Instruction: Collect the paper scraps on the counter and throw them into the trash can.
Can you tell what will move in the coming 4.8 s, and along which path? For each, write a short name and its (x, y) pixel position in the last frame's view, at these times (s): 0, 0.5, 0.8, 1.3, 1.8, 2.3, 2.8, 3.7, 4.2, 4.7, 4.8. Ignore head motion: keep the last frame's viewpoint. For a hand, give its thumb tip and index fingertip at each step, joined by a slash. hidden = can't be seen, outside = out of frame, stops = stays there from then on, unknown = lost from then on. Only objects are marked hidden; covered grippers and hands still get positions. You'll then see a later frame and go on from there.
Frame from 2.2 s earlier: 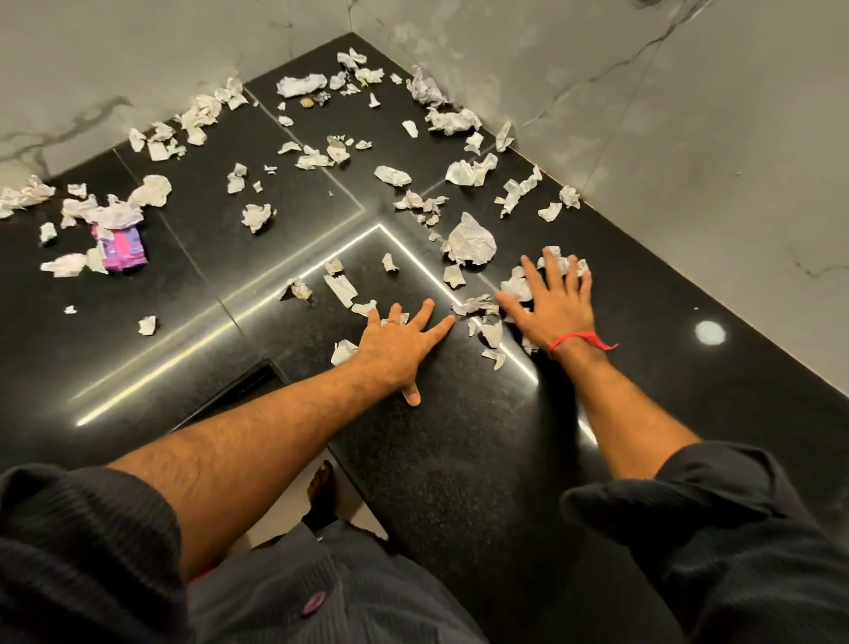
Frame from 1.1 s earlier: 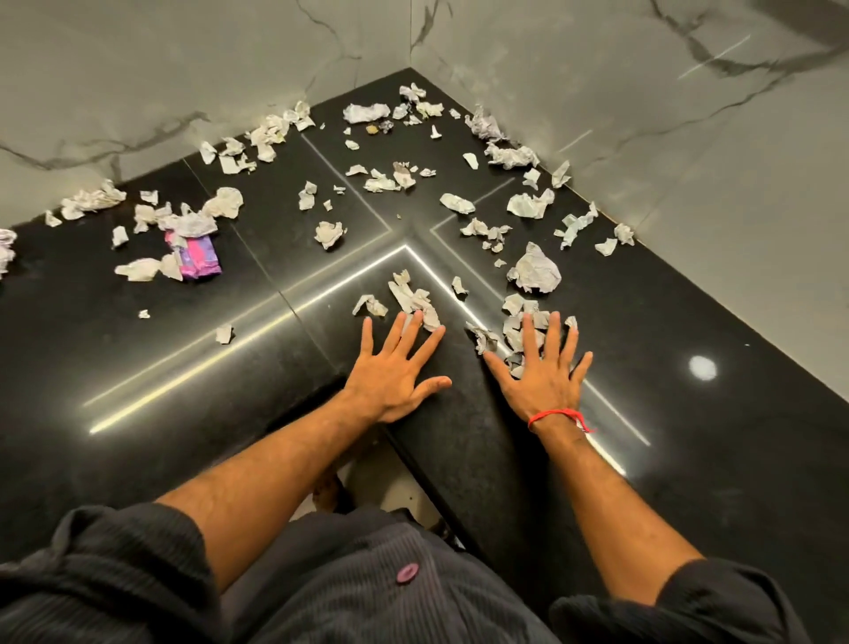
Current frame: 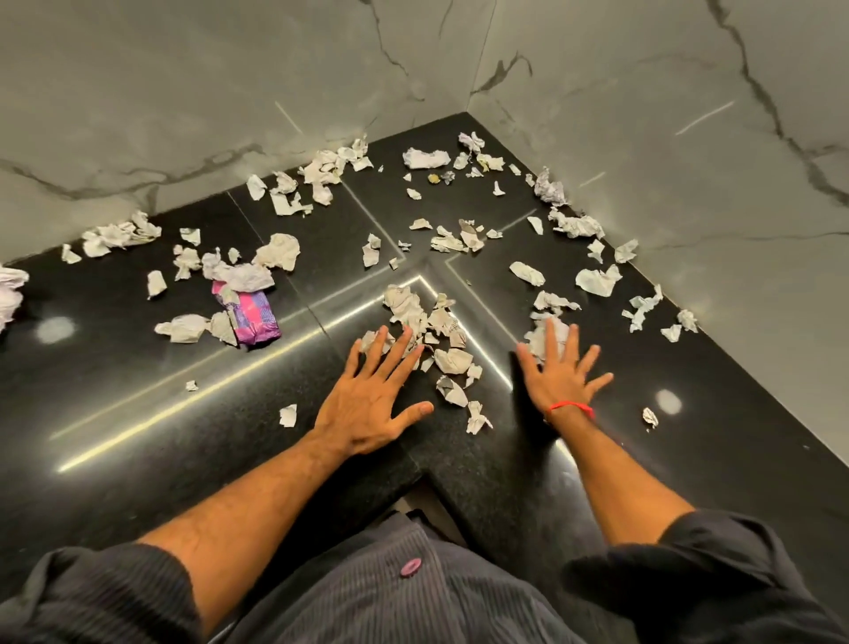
pink snack wrapper: (251, 315) (251, 315) (251, 315) (251, 315) (276, 310) (292, 314) (286, 310) (393, 265) stops
bunch of white paper scraps: (431, 339) (431, 339) (431, 339) (431, 339) (391, 310) stops
left hand: (427, 404)/(415, 342) (357, 402)/(331, 357) (400, 382)/(354, 348) (308, 386)/(277, 344) (310, 358)/(297, 323) (255, 352)/(231, 320) (166, 382)/(170, 346) (84, 337)/(39, 307) (203, 309)/(212, 273) (184, 259)/(163, 243) (224, 271)/(222, 258)
right hand: (520, 347)/(549, 323) (572, 373)/(610, 354) (502, 372)/(535, 352) (446, 426)/(486, 359) (352, 372)/(360, 320) (325, 391)/(338, 331) (267, 384)/(271, 306) (216, 339)/(212, 298) (230, 332)/(233, 283) (269, 348)/(273, 295) (274, 347)/(280, 293)

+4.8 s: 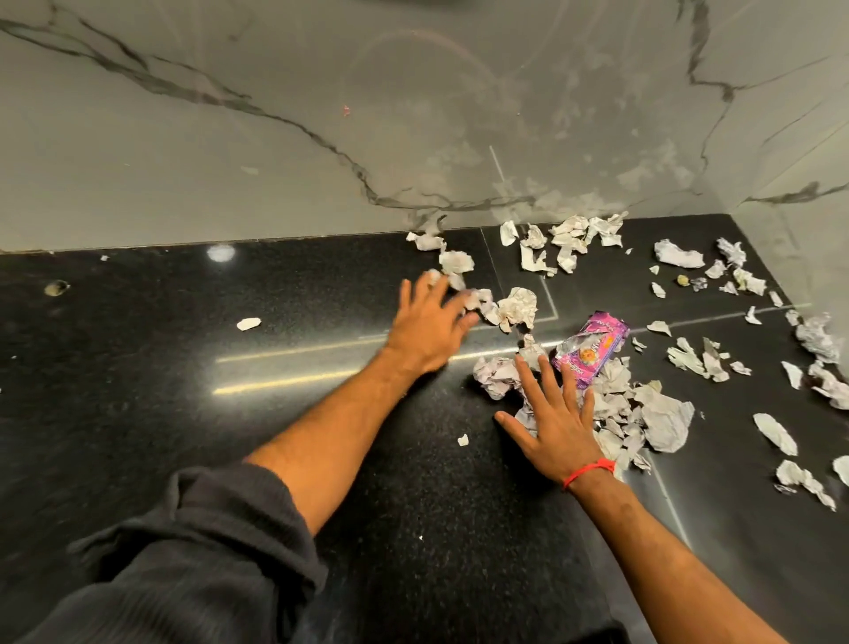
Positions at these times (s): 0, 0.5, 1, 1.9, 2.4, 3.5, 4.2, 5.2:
pink snack wrapper: (592, 347) (592, 347) (592, 347) (592, 347) (592, 347) (580, 369) (612, 449) (612, 449)
bunch of white paper scraps: (629, 414) (629, 414) (629, 414) (605, 404) (594, 400) (558, 423) stops
left hand: (473, 314)/(463, 294) (321, 319)/(274, 302) (485, 330)/(455, 285) (525, 353)/(514, 332) (536, 378)/(513, 336) (576, 269)/(562, 235) (581, 315)/(561, 283) (577, 361)/(546, 328)
right hand: (500, 412)/(521, 359) (502, 411)/(527, 359) (506, 417)/(534, 365) (508, 416)/(534, 365) (520, 424)/(548, 366) (578, 314)/(582, 292) (567, 250)/(568, 232) (594, 311)/(608, 272)

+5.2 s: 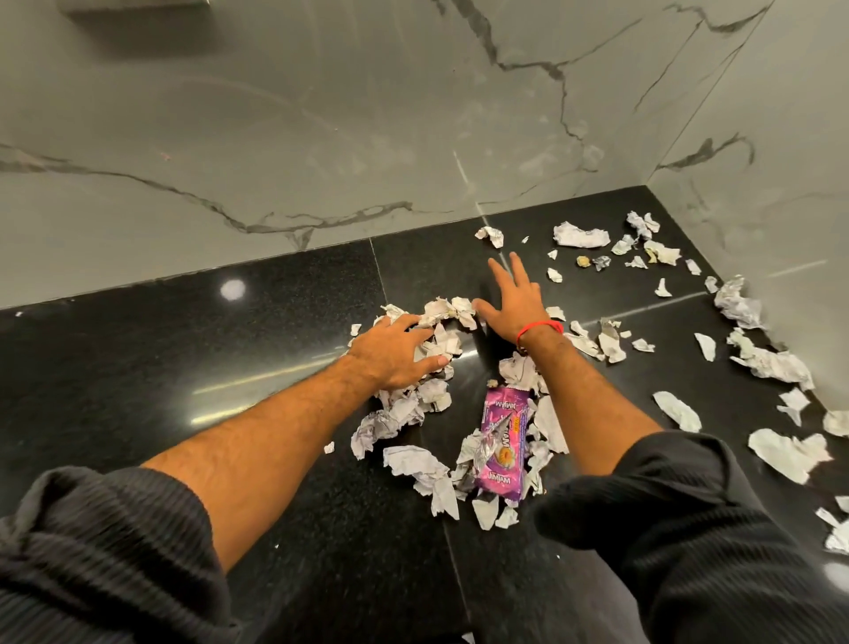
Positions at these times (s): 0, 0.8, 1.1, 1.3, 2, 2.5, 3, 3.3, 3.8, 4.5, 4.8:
bunch of white paper scraps: (451, 425) (451, 425) (451, 425) (451, 425) (451, 425) (451, 425) (455, 409) (454, 414) (448, 411) (466, 392) (466, 392)
left hand: (446, 358)/(430, 328) (449, 364)/(431, 330) (462, 366)/(436, 325) (464, 373)/(437, 324) (460, 369)/(433, 332) (462, 372)/(432, 329) (413, 370)/(416, 363) (378, 429)/(357, 382) (440, 574)/(456, 539) (502, 604)/(533, 577) (613, 582)/(645, 545)
right hand: (476, 305)/(490, 264) (478, 288)/(478, 272) (548, 275)/(561, 257) (543, 271)/(567, 241) (595, 269)/(614, 249) (586, 261)/(605, 247) (520, 344)/(519, 334) (575, 424)/(599, 402) (519, 550)/(521, 554) (586, 621)/(595, 593) (705, 608)/(777, 590)

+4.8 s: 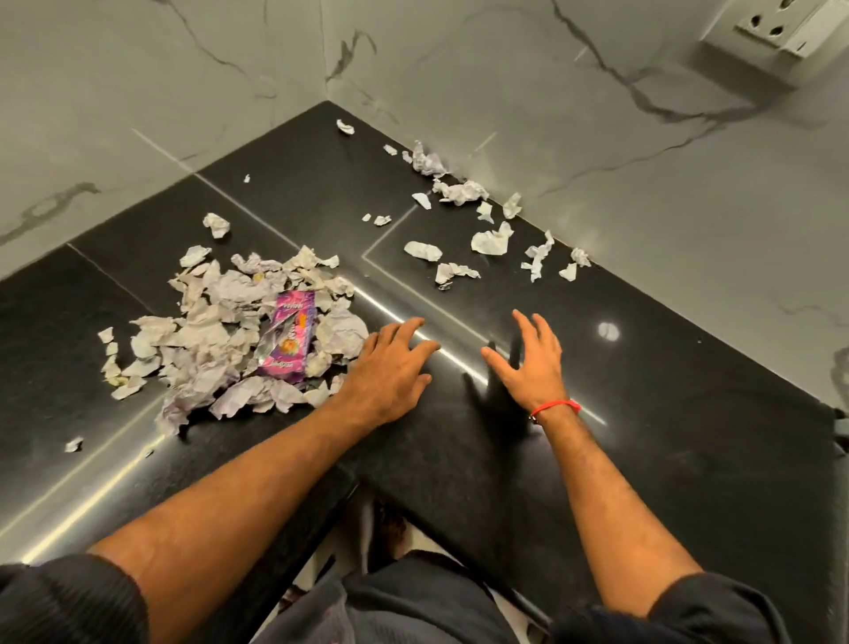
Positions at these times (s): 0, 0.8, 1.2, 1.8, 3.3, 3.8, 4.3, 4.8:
bunch of white paper scraps: (245, 332) (245, 332) (245, 332) (245, 332) (245, 332) (245, 332) (291, 326) (281, 354)
left hand: (426, 375)/(434, 339) (421, 291)/(412, 260) (391, 302)/(374, 284) (429, 290)/(436, 251) (373, 260)/(357, 248) (371, 265)/(356, 247) (283, 227)/(275, 231) (254, 276)/(245, 263)
right hand: (483, 352)/(511, 316) (475, 243)/(486, 224) (459, 218)/(470, 206) (425, 212)/(435, 190) (369, 167)/(373, 161) (316, 151)/(327, 130) (312, 199)/(308, 189) (260, 275)/(247, 260)

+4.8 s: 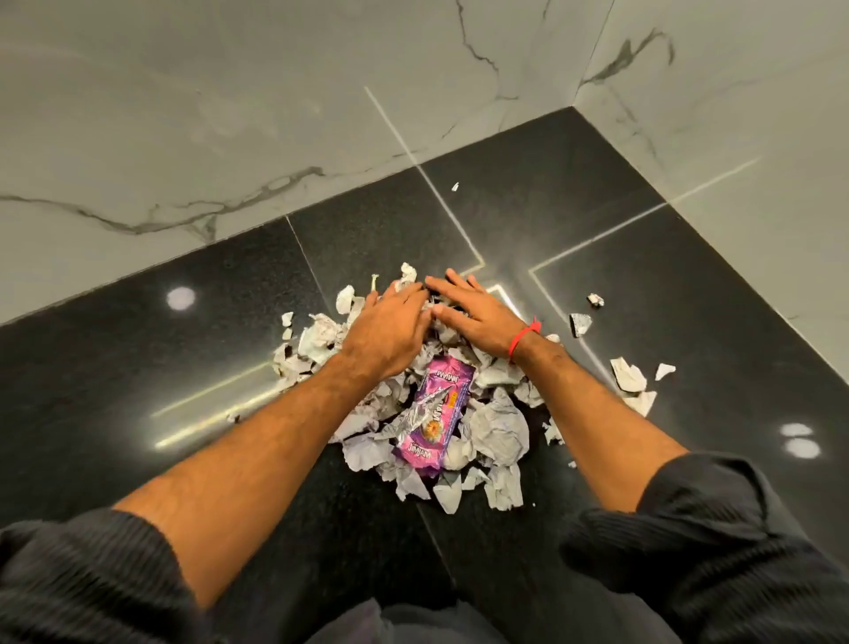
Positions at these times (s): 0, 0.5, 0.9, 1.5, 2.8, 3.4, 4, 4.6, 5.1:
pink snack wrapper: (435, 414) (435, 414) (435, 414) (435, 414) (435, 414) (435, 414) (435, 414) (435, 414) (387, 389)
bunch of white paper scraps: (424, 392) (427, 418) (416, 402) (396, 390) (396, 390) (387, 395) (397, 415) (394, 415) (389, 413)
left hand: (430, 309)/(425, 286) (405, 447)/(400, 390) (417, 501)/(423, 434) (351, 546)/(340, 516) (291, 580)/(278, 502) (297, 487)/(289, 442) (376, 495)/(312, 410) (400, 468)/(338, 352) (391, 425)/(370, 362)
right hand: (436, 309)/(428, 283) (613, 406)/(631, 380) (507, 431)/(528, 397) (452, 553)/(494, 482) (375, 596)/(363, 567) (368, 554)/(368, 508) (588, 364)/(621, 325) (454, 402)/(485, 306) (396, 417)/(383, 360)

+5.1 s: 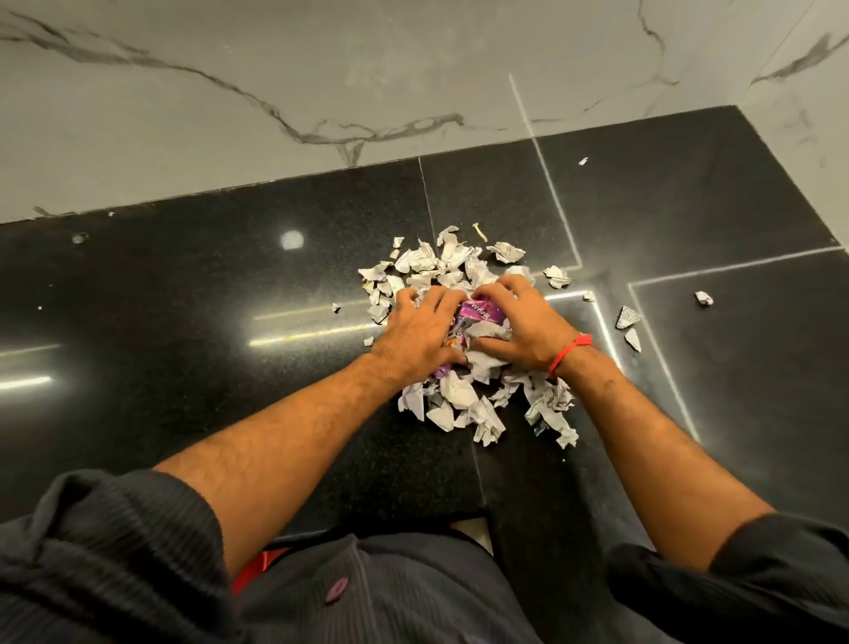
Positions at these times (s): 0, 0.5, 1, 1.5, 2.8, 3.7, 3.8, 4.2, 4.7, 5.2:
pink snack wrapper: (467, 325) (436, 271) (363, 273) (160, 368) outside (149, 597) (176, 581) (210, 560) (185, 599) (185, 599)
bunch of white paper scraps: (467, 339) (439, 281) (368, 290) (175, 389) outside (159, 610) (187, 594) (225, 571) (193, 601) (193, 601)
left hand: (465, 353)/(461, 293) (423, 295)/(426, 258) (366, 312)/(349, 273) (191, 398)/(159, 354) outside (155, 625)/(150, 596) (179, 609)/(176, 582) (217, 578)/(197, 556) (134, 631)/(123, 614) outside
right hand: (472, 344)/(474, 293) (446, 280)/(432, 249) (357, 291)/(344, 261) (162, 383)/(152, 350) outside (149, 603)/(155, 583) (176, 588)/(182, 569) (218, 548)/(229, 541) (155, 594)/(163, 592) outside

